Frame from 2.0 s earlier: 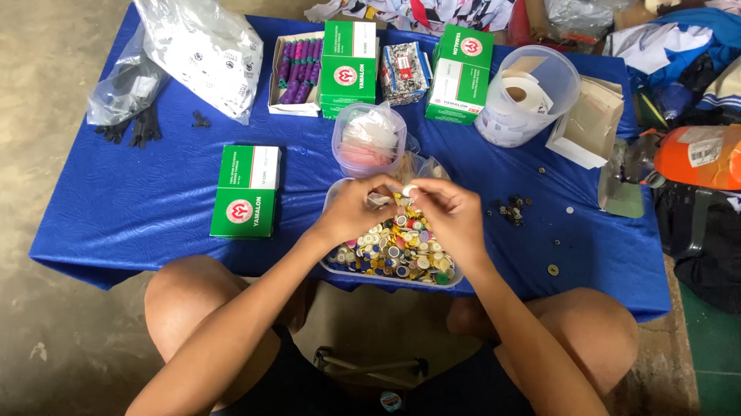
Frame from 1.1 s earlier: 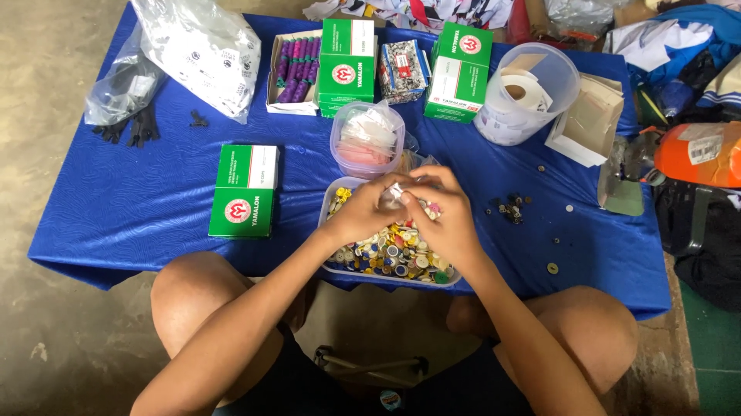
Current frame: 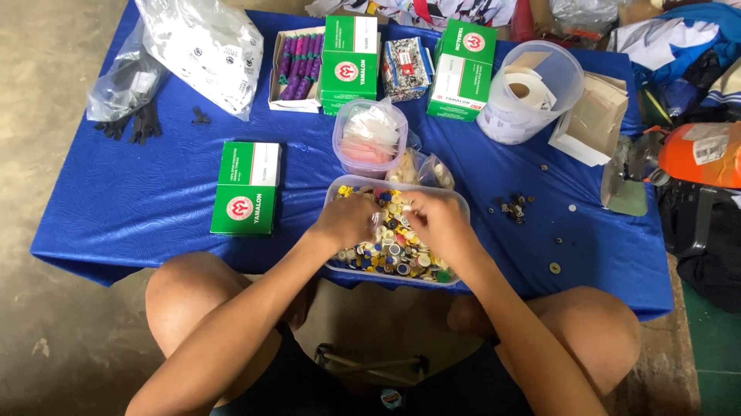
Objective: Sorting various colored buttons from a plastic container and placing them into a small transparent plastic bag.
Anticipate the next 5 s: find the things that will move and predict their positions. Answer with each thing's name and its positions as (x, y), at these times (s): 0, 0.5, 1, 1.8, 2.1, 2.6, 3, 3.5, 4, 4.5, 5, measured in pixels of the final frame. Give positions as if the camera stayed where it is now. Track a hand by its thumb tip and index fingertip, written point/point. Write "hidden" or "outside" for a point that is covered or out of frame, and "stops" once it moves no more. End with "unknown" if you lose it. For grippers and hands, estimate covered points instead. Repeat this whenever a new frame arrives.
small transparent plastic bag: (375, 222) (372, 193) (370, 185) (380, 186) (388, 202) (381, 192) (375, 218) (370, 222) (366, 209) (372, 203) (382, 202)
white round button: hidden (388, 208) (393, 203) (408, 192) hidden hidden hidden hidden hidden hidden hidden
white round button: hidden hidden hidden hidden hidden hidden hidden hidden hidden (383, 223) (411, 202)
left hand: (376, 228)/(378, 219) (379, 213)/(379, 208) (398, 195)/(404, 186) (390, 191)/(396, 188) (406, 218)/(402, 203) (390, 203)/(385, 200) (377, 233)/(375, 217) (367, 243)/(366, 226) (378, 219)/(376, 210) (382, 217)/(380, 217) (399, 216)/(404, 205)
right hand: (408, 209)/(399, 199) (391, 221)/(389, 207) (392, 209)/(391, 200) (407, 193)/(405, 185) (397, 203)/(394, 193) (415, 207)/(402, 201) (413, 239)/(412, 243) (388, 246)/(378, 241) (374, 253)/(372, 242) (382, 226)/(379, 223) (400, 212)/(387, 203)

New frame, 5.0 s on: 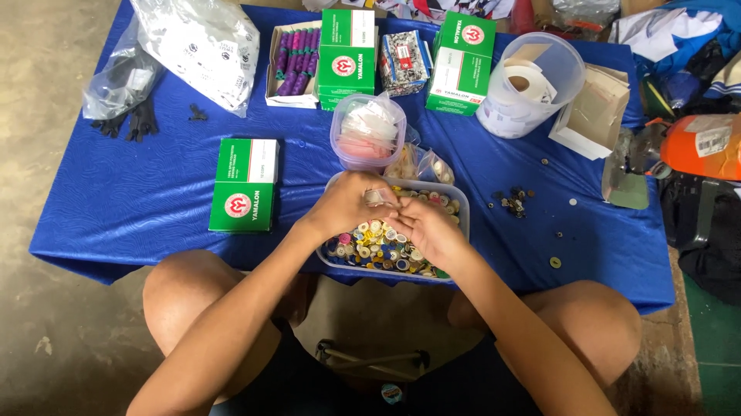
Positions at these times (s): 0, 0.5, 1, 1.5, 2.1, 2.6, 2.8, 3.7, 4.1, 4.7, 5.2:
small transparent plastic bag: (379, 199) (390, 184) (395, 195) (369, 165) (372, 206) (376, 206) (376, 193) (367, 194) (374, 195) stops
white round button: (408, 198) (438, 174) (407, 189) hidden hidden hidden hidden hidden hidden hidden hidden
left hand: (397, 212)/(402, 201) (397, 196)/(411, 176) (406, 208)/(408, 164) (378, 164)/(379, 139) (379, 229)/(377, 217) (386, 221)/(378, 215) (395, 205)/(397, 201) (375, 196)/(368, 193) (387, 198)/(387, 195) (380, 196)/(383, 189) (383, 202)/(384, 200)
right hand: (398, 208)/(385, 200) (435, 183)/(427, 160) (421, 193)/(397, 176) (414, 199)/(405, 192) (397, 213)/(401, 214) (401, 218)/(393, 206) (399, 206)/(391, 193) (427, 208)/(424, 199) (404, 207)/(399, 197) (398, 205)/(397, 193) (400, 202)/(397, 200)

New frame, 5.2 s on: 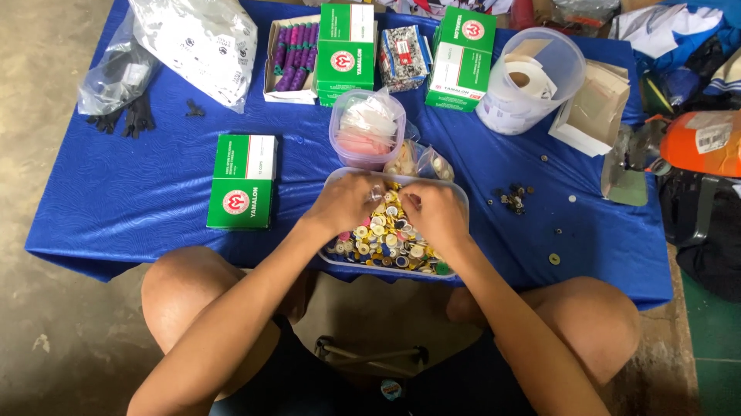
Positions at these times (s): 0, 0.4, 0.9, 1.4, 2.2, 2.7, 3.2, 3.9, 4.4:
small transparent plastic bag: (376, 192) (373, 212) (378, 206) (377, 205) (379, 200) (376, 194) (388, 204) (395, 199) (394, 211)
left hand: (384, 199)/(384, 197) (373, 230)/(377, 214) (389, 224)/(393, 208) (387, 219)/(383, 205) (393, 213)/(395, 197) (385, 202)/(390, 196) (389, 213)/(390, 208) (402, 205)/(408, 188) (409, 217)/(401, 193)
right hand: (401, 200)/(398, 197) (407, 202)/(400, 197) (432, 216)/(425, 214) (447, 203)/(439, 201) (415, 196)/(410, 190) (424, 191)/(416, 188) (414, 205)/(406, 204) (411, 205)/(409, 201) (428, 194)/(420, 184)

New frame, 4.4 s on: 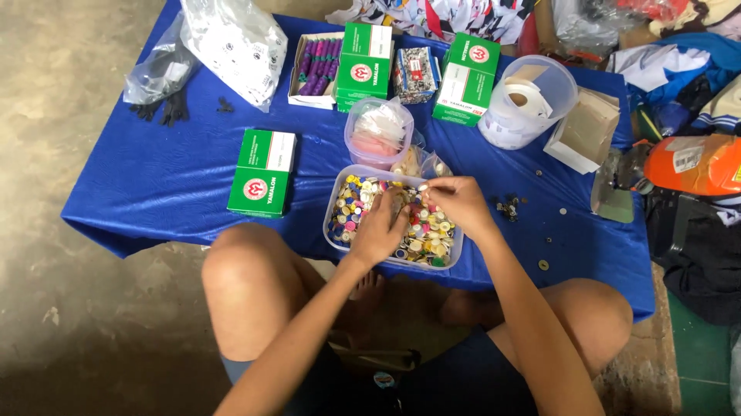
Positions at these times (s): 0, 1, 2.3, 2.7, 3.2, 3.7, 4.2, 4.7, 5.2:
small transparent plastic bag: (397, 206) (405, 219) (412, 212) (396, 209) (393, 200) (375, 189) (370, 197) (359, 188) hidden
left hand: (411, 211)/(405, 191) (418, 224)/(407, 185) (419, 214)/(417, 194) (412, 228)/(411, 184) (403, 208)/(399, 192) (381, 188)/(373, 179) (372, 184)/(362, 185) (352, 177)/(349, 177) (352, 168)/(352, 174)
right hand: (428, 194)/(422, 186) (422, 215)/(418, 220) (427, 213)/(418, 203) (420, 209)/(423, 195) (419, 211)/(413, 202) (421, 213)/(419, 201) (406, 223)/(413, 198) (384, 245)/(405, 195) (388, 204)/(388, 195)

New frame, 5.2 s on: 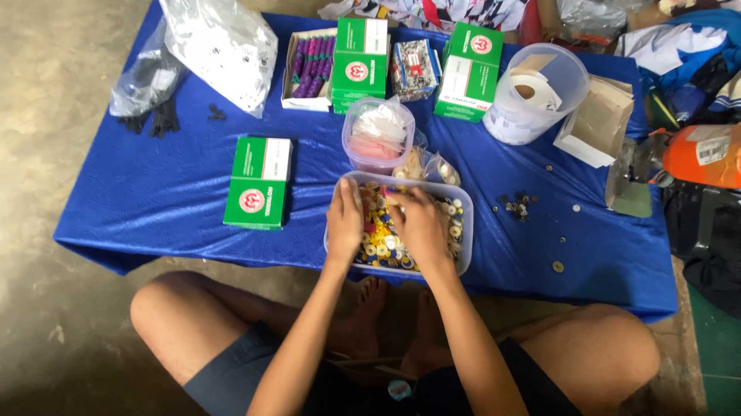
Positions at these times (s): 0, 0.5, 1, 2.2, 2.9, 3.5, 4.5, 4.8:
small transparent plastic bag: hidden hidden hidden (378, 207) (374, 212) (375, 212) (384, 226) (385, 226)
white round button: hidden hidden hidden hidden (386, 249) (398, 226) hidden hidden
left hand: (349, 174)/(351, 178) (360, 181)/(367, 190) (365, 186)/(376, 194) (394, 216)/(383, 192) (382, 217)/(385, 196) (391, 212)/(391, 197) (407, 233)/(405, 216) (409, 235)/(404, 216)
right hand: (390, 208)/(389, 198) (394, 210)/(382, 201) (386, 217)/(385, 206) (402, 230)/(404, 217) (389, 258)/(382, 244) (402, 232)/(400, 219) stops

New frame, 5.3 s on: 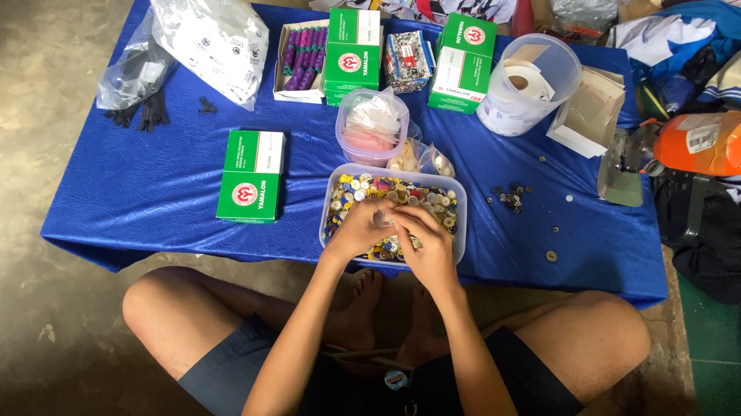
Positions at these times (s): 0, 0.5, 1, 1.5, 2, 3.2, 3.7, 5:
small transparent plastic bag: (382, 218) (384, 217) (370, 197) (372, 206) (357, 195) (366, 203) (377, 217) (381, 227)
left hand: (404, 228)/(401, 219) (409, 231)/(404, 209) (386, 190)/(383, 205) (388, 208)/(386, 198) (369, 191)/(365, 181) (380, 201)/(379, 188) (395, 220)/(398, 211) (402, 231)/(389, 233)
right hand: (400, 219)/(387, 212) (390, 225)/(388, 218) (393, 253)/(393, 241) (402, 233)/(397, 220) (417, 216)/(415, 210) (395, 240)/(398, 228) (403, 224)/(398, 215) (393, 228)/(380, 217)

